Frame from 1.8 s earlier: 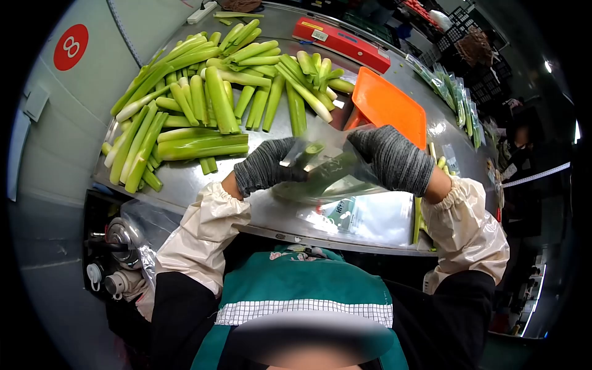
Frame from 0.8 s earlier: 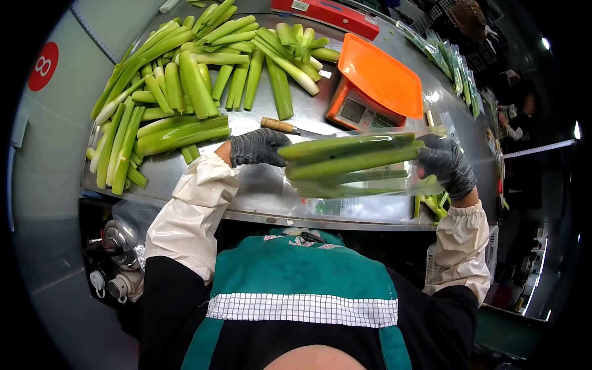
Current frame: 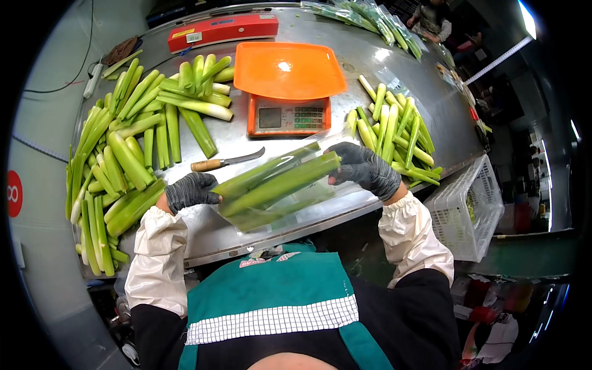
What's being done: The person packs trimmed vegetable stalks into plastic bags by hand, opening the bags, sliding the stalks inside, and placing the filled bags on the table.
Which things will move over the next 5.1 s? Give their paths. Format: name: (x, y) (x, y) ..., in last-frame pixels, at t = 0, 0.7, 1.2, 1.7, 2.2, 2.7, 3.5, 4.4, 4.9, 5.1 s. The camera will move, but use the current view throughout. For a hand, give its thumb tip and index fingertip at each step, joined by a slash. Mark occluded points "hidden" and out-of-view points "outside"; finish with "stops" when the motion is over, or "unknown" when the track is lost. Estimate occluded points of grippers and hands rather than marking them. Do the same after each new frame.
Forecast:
clear plastic bag of green stalks: (278, 185) (277, 186) (259, 167) (254, 162) (324, 154) (404, 58) (339, 17) (303, 1) stops
left hand: (218, 201)/(210, 194) (261, 192)/(261, 166) (237, 181)/(241, 160) (232, 182)/(233, 162) (284, 189)/(286, 162) (236, 176)/(236, 173) (224, 186)/(223, 185) (227, 196)/(225, 192) (215, 191)/(211, 185) (201, 184)/(200, 186)
right hand: (339, 174)/(327, 156) (337, 154)/(334, 156) (327, 182)/(332, 159) (302, 143)/(298, 146) (414, 122)/(408, 112) (436, 24)/(439, 32) (360, 20)/(361, 24) (389, 89)/(387, 85) (342, 202)/(341, 194) (330, 218)/(328, 210)

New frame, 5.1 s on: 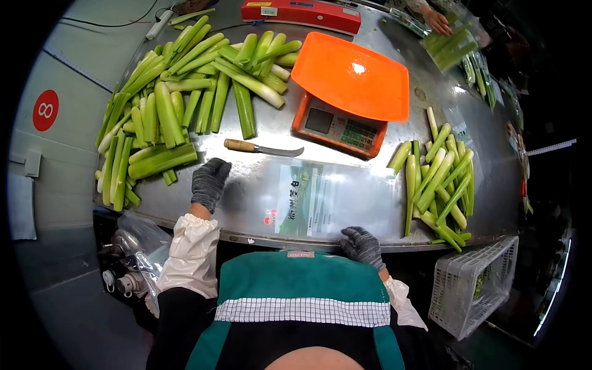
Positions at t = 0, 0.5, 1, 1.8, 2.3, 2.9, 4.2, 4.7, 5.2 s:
clear printed plastic bag: (328, 199) (323, 199) (312, 196) (280, 200) (167, 243) (184, 209) (194, 215) (188, 211) (175, 204)
bunch of trimmed green stalks: (262, 50) (262, 50) (262, 50) (262, 50) (262, 50) (262, 50) (259, 44) (238, 21) (294, 200)
single trimmed green stalk: hidden hidden hidden hidden hidden hidden hidden (253, 16) (307, 179)
left hand: (228, 164)/(227, 165) (266, 212)/(239, 172) (248, 202)/(247, 202) (242, 233)/(229, 234) (125, 267)/(109, 259) (211, 207)/(209, 207) (215, 216)/(215, 213) (206, 213)/(204, 208) (197, 199)/(184, 185)
right hand: (339, 246)/(341, 235) (314, 225)/(332, 193) (320, 213)/(323, 197) (244, 219)/(253, 223) (190, 259)/(186, 251) (242, 34)/(283, 28) (253, 51)/(270, 43) (239, 43)/(254, 27) (332, 220)/(321, 187)

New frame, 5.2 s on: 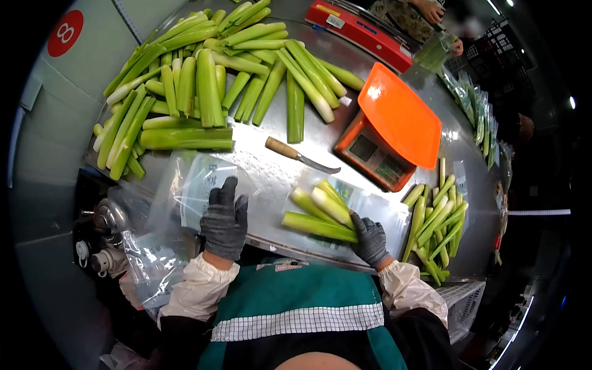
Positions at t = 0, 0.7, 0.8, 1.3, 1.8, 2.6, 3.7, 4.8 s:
clear printed plastic bag: (196, 191) (214, 202) (211, 205) (210, 207) (233, 219) (284, 195) (286, 180) (279, 120)
bunch of trimmed green stalks: (321, 215) (318, 214) (317, 213) (326, 216) (320, 218) (323, 222) (349, 224) (309, 195)
single trimmed green stalk: (335, 197) (335, 194) (334, 192) (338, 196) (350, 211) (334, 197) (345, 213) (345, 213)
left hand: (242, 198)/(233, 179) (257, 203)/(253, 197) (259, 200)/(254, 197) (257, 201)/(254, 194) (282, 204)/(281, 199) (300, 220)/(307, 207) (316, 188)/(315, 177) (296, 186)/(294, 173)
right hand: (352, 241)/(354, 209) (350, 236)/(354, 217) (347, 234)/(353, 214) (347, 245)/(359, 221) (336, 246)/(346, 218) (350, 245)/(355, 217) (332, 242)/(351, 212) (321, 236)/(338, 211)

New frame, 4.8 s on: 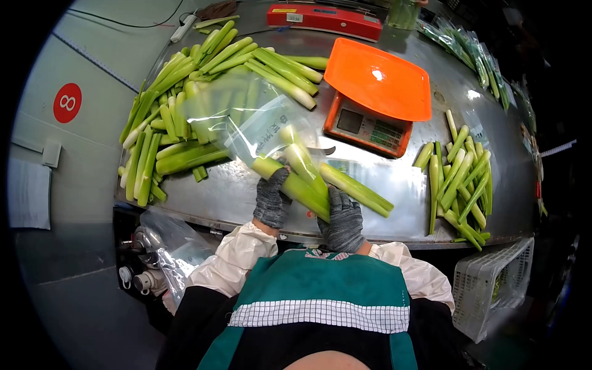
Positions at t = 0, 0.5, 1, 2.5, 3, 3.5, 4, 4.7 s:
clear printed plastic bag: (250, 118) (234, 143) (248, 162) (258, 172) (262, 176) (259, 172) (310, 218) (312, 224)
bunch of trimmed green stalks: (298, 178) (289, 192) (291, 202) (267, 178) (272, 181) (265, 175) (323, 231) (319, 240)
single trimmed green stalk: (356, 190) (356, 190) (356, 190) (359, 191) (362, 199) (292, 191) hidden hidden
left hand: (280, 171)/(280, 161) (281, 197)/(280, 188) (282, 227)/(267, 220) (306, 199)/(301, 196) (302, 200)/(300, 195) (293, 193)/(292, 184) (279, 167)/(279, 158) (292, 287)/(294, 252)
right hand: (321, 216)/(330, 186) (310, 233)/(316, 191) (315, 239)/(322, 199) (348, 201)/(351, 181) (387, 231)/(387, 217) (304, 218)/(301, 195) (357, 188)/(334, 172) (337, 208)/(338, 204)

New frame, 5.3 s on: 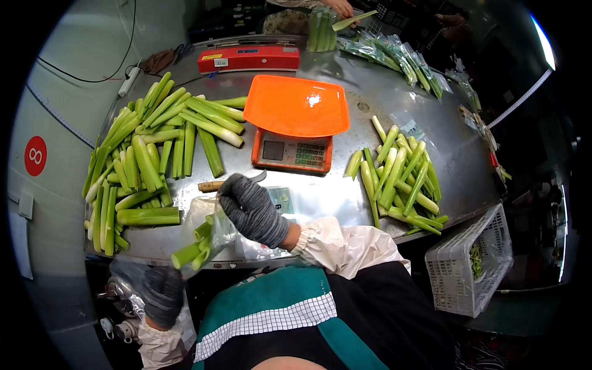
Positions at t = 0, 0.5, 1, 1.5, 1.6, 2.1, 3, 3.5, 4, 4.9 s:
clear printed plastic bag: (208, 233) (247, 209) (368, 149) (378, 101) (375, 95) (380, 88) (382, 62) (365, 85) stops
bunch of trimmed green stalks: (196, 248) (232, 217) (385, 122) (393, 99) (391, 96) (385, 86) (380, 68) (365, 85) stops
clear printed plastic bag: (301, 208) (301, 208) (301, 208) (301, 208) (301, 208) (301, 208) (301, 208) (301, 208) (301, 208) (283, 216)
left hand: (180, 281)/(175, 271) (166, 217)/(158, 209) (334, 100)/(343, 69) (390, 25)/(406, 5) (407, 14)/outside (342, 5)/outside (382, 20)/(378, 17) (351, 67)/(350, 66) (327, 56)/(322, 57) (229, 229)/(215, 224)
right hand: (225, 198)/(223, 192) (335, 162)/(340, 153) (400, 149)/(405, 31) (459, 87)/(452, 60) (460, 81)/(452, 66) (481, 89)/(479, 77) (427, 44)/(424, 45) (383, 96)/(382, 92) (368, 119)/(369, 115) (279, 227)/(273, 212)

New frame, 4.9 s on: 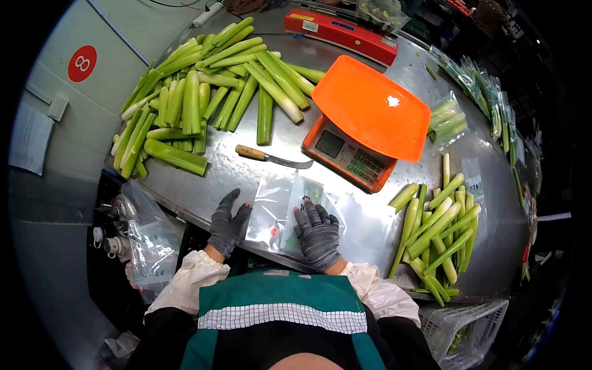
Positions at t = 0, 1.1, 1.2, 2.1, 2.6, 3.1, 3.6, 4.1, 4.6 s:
clear printed plastic bag: (310, 217) (290, 211) (282, 203) (152, 178) (102, 188) (112, 187) (113, 183) (114, 187) (115, 193)
bunch of trimmed green stalks: (280, 83) (280, 83) (280, 83) (280, 83) (270, 74) (295, 97) (296, 84) (303, 91) (300, 88)
left hand: (248, 207)/(237, 194) (235, 194)/(236, 192) (223, 189)/(226, 192) (100, 189)/(104, 180) (63, 205)/(65, 199) (92, 175)/(94, 172) (99, 171)/(101, 167) (102, 173)/(102, 169) (100, 178)/(99, 173)
right hand: (300, 229)/(300, 211) (254, 226)/(255, 208) (244, 224)/(247, 203) (138, 207)/(141, 205) (244, 97)/(267, 53) (255, 80)/(271, 50) (264, 65)/(281, 47) (278, 66)/(294, 48) (274, 60)/(293, 50)

